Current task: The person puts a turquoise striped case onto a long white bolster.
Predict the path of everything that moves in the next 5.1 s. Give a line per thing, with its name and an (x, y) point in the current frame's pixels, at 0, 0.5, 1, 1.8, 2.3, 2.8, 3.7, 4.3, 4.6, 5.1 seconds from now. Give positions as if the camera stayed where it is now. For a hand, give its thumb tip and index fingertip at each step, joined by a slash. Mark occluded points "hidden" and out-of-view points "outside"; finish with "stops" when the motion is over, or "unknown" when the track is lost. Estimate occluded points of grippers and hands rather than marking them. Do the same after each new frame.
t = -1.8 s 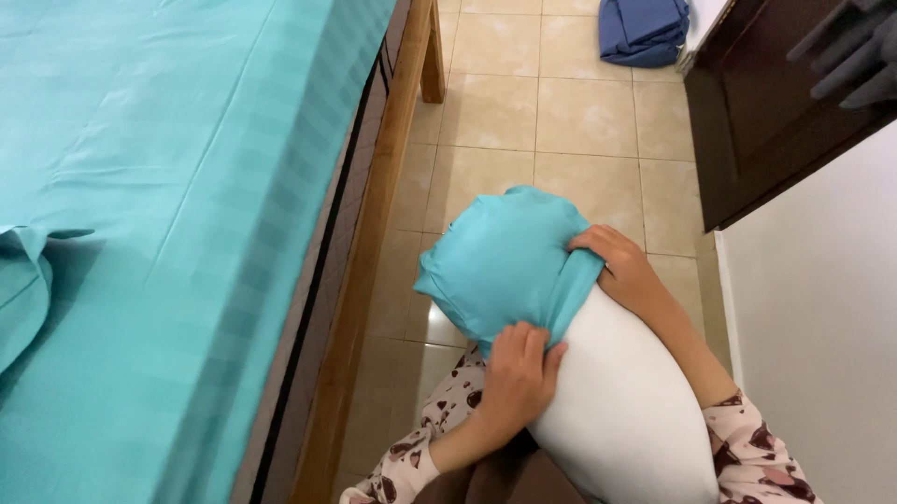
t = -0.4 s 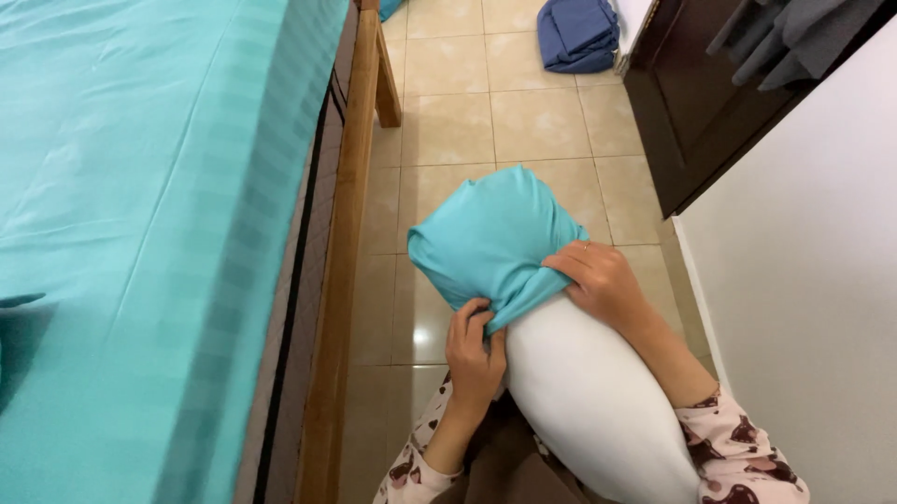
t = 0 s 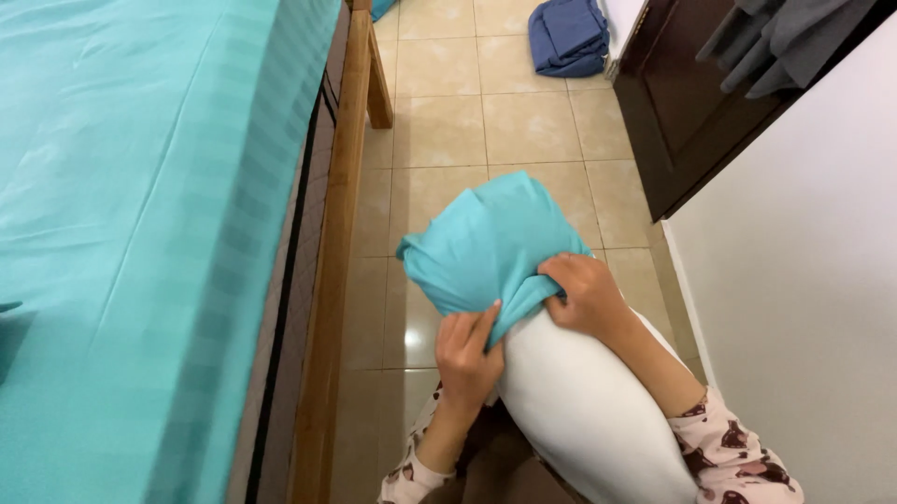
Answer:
turquoise bolster case: (493, 252) (484, 267) (486, 258) (478, 259) (498, 255) (493, 248) (494, 257) (483, 200) (469, 200) (445, 220)
long white bolster: (577, 378) (568, 384) (570, 362) (574, 367) (575, 361) (576, 364) (587, 358) (575, 338) (556, 345) (554, 353)
left hand: (493, 329)/(495, 302) (414, 233)/(401, 218) (440, 235)/(426, 221) (502, 296)/(495, 295) (478, 308)/(476, 307) (508, 316)/(481, 287) (574, 356)/(517, 313) (470, 284)/(429, 250) (459, 271)/(449, 252) (473, 287)/(448, 270)
right hand: (554, 290)/(544, 275) (551, 317)/(529, 301) (506, 227)/(497, 209) (517, 220)/(525, 219) (563, 197)/(564, 205) (551, 218)/(555, 212) (580, 215)/(577, 214) (544, 258)/(563, 205) (462, 266)/(469, 233) (479, 251)/(476, 232)

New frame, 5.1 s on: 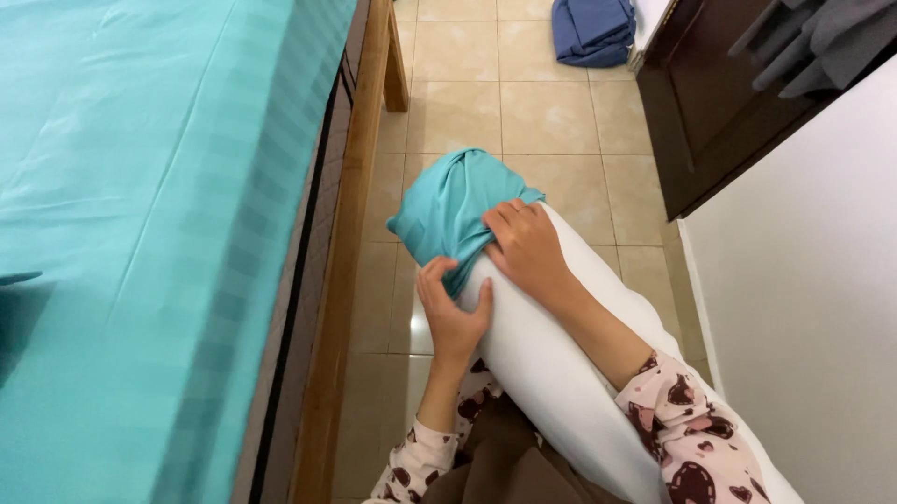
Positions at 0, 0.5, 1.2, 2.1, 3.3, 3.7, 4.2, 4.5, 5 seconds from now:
turquoise bolster case: (457, 210) (451, 242) (444, 241) (454, 247) (444, 257) (452, 243) (444, 250) (462, 217) (462, 218)
long white bolster: (561, 350) (557, 340) (552, 342) (557, 351) (552, 367) (564, 346) (567, 359) stops
left hand: (482, 279)/(458, 261) (458, 304)/(455, 293) (478, 293)/(469, 287) (472, 293)/(471, 288) (457, 311)/(453, 317) (505, 301)/(453, 252) (460, 324)/(422, 292) (456, 309)/(432, 267) (500, 316)/(487, 283)
right hand: (490, 243)/(488, 224) (538, 225)/(520, 203) (519, 221)/(509, 213) (515, 223)/(517, 221) (499, 293)/(508, 288) (539, 228)/(535, 204) (574, 300)/(577, 297) (523, 311)/(541, 304) (548, 269)/(560, 282)

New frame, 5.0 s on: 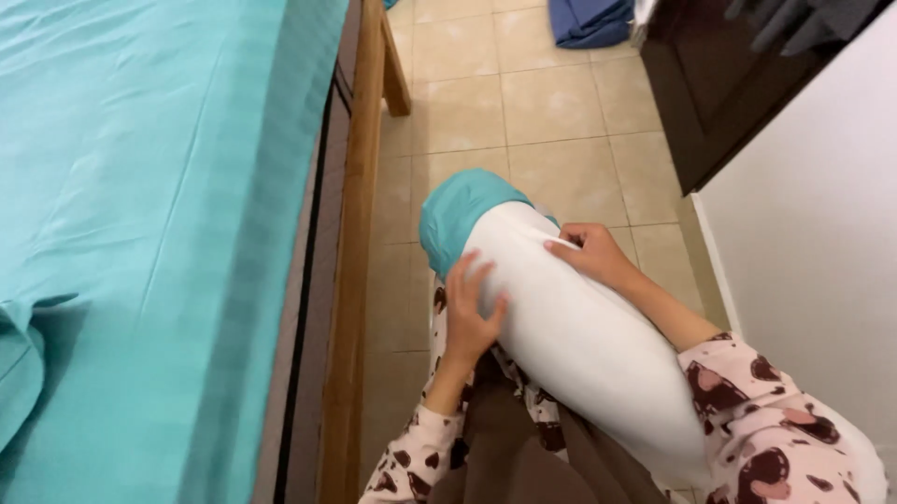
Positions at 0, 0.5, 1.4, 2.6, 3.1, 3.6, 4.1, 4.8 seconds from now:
turquoise bolster case: (462, 207) (466, 131) (372, 273) (499, 184) (464, 219) (456, 220) (466, 208) (457, 209)
long white bolster: (568, 329) (569, 260) (540, 342) (589, 303) (584, 312) (570, 299) (568, 300) (560, 300)
left hand: (505, 294)/(490, 263) (547, 320)/(551, 290) (426, 266)/(422, 264) (497, 247)/(494, 236) (535, 277)/(512, 266) (511, 272)/(467, 264) (514, 269)/(493, 251) (456, 225)/(452, 225)
right hand: (548, 246)/(562, 258) (554, 166)/(571, 177) (493, 269)/(494, 264) (597, 223)/(608, 237) (558, 216)/(544, 198) (532, 201)/(527, 197) (524, 202)/(534, 186) (498, 194)/(496, 186)

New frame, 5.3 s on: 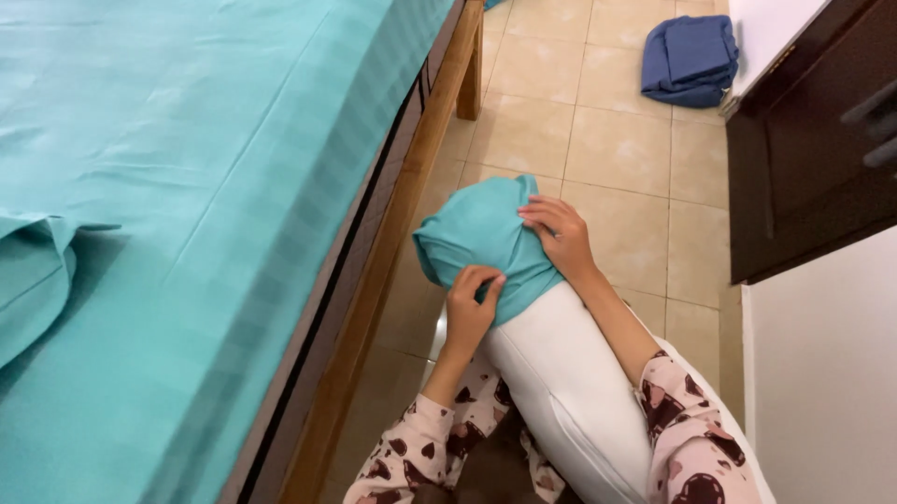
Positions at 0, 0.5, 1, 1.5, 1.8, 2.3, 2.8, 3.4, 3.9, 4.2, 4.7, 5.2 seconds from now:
turquoise bolster case: (488, 245) (511, 247) (514, 243) (519, 238) (530, 243) (521, 246) (508, 249) (512, 245) (516, 251) (531, 258) (529, 254) (537, 242)
long white bolster: (568, 364) (574, 376) (576, 372) (568, 369) (575, 370) (574, 377) (578, 383) (579, 382) (577, 369) (590, 378) (583, 375) (581, 358)
left hand: (503, 277)/(498, 275) (506, 264)/(499, 262) (512, 264)/(507, 251) (519, 233)/(492, 218) (498, 243)/(488, 239) (509, 266)/(494, 257) (544, 298)/(542, 292) (532, 287)/(528, 282) (469, 278)/(461, 261) (505, 298)/(498, 305) (449, 218)/(456, 213) (523, 201)/(513, 184)
right hand: (522, 224)/(519, 217) (563, 228)/(566, 235) (558, 223)/(561, 225) (577, 220)/(574, 231) (602, 218)/(593, 228) (567, 236)/(581, 246) (532, 248)/(537, 235) (556, 229)/(571, 243) (569, 229)/(563, 223) (593, 217)/(594, 220) (600, 230)/(595, 240) (594, 209)/(591, 215)

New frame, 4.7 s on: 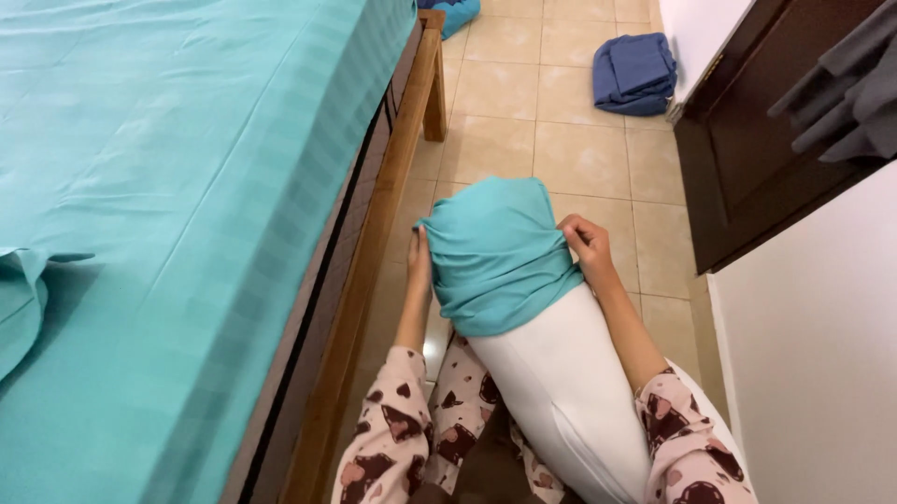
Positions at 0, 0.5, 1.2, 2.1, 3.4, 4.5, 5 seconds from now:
turquoise bolster case: (500, 255) (506, 242) (502, 242) (476, 251) (509, 249) (501, 235) (472, 229)
long white bolster: (563, 367) (560, 350) (555, 354) (552, 367) (581, 380) (597, 366) (577, 374)
left hand: (420, 228)/(427, 223) (488, 204)/(477, 189) (454, 235)/(439, 231) (424, 299)/(412, 289) (500, 318)/(466, 282) (543, 284)/(534, 259) (467, 294)/(461, 283)
right hand: (564, 225)/(561, 236) (557, 207)/(555, 212) (576, 209)/(568, 218) (507, 279)/(513, 272) (524, 326)/(527, 317) (613, 326)/(616, 285) (618, 325)/(620, 322)

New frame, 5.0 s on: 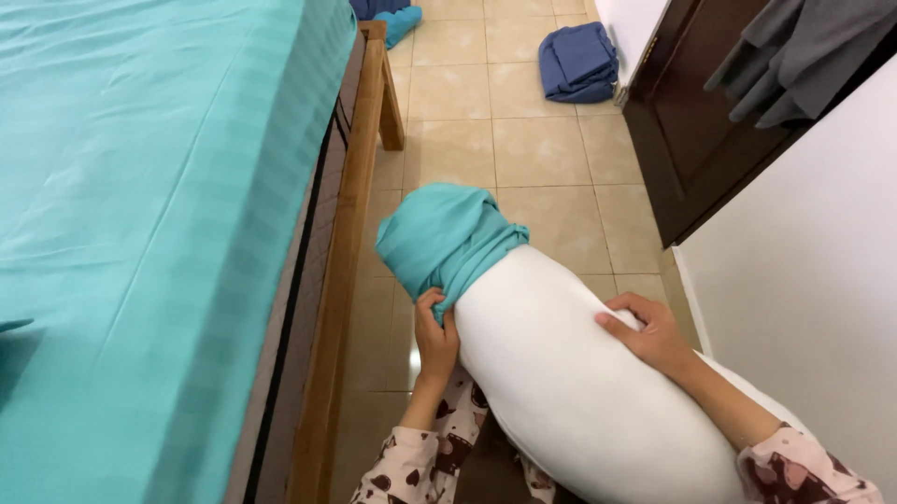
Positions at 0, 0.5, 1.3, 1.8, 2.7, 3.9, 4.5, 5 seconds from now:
turquoise bolster case: (446, 241) (448, 231) (415, 259) (463, 245) (478, 258) (453, 264) (457, 270) (494, 247)
long white bolster: (568, 371) (534, 376) (544, 381) (548, 376) (550, 398) (546, 386) (550, 388) (562, 386)
left hand: (449, 307)/(441, 296) (457, 289)/(446, 280) (475, 329)/(451, 314) (447, 323)/(438, 320) (456, 151)/(454, 155) (528, 294)/(521, 293) (513, 345)/(494, 322) (469, 336)/(465, 321)
right hand: (600, 317)/(602, 314) (529, 410)/(532, 398) (480, 253)/(470, 234) (544, 288)/(550, 283) (536, 328)/(532, 323) (525, 270)/(524, 262) (524, 253)/(524, 255) (553, 274)/(563, 275)

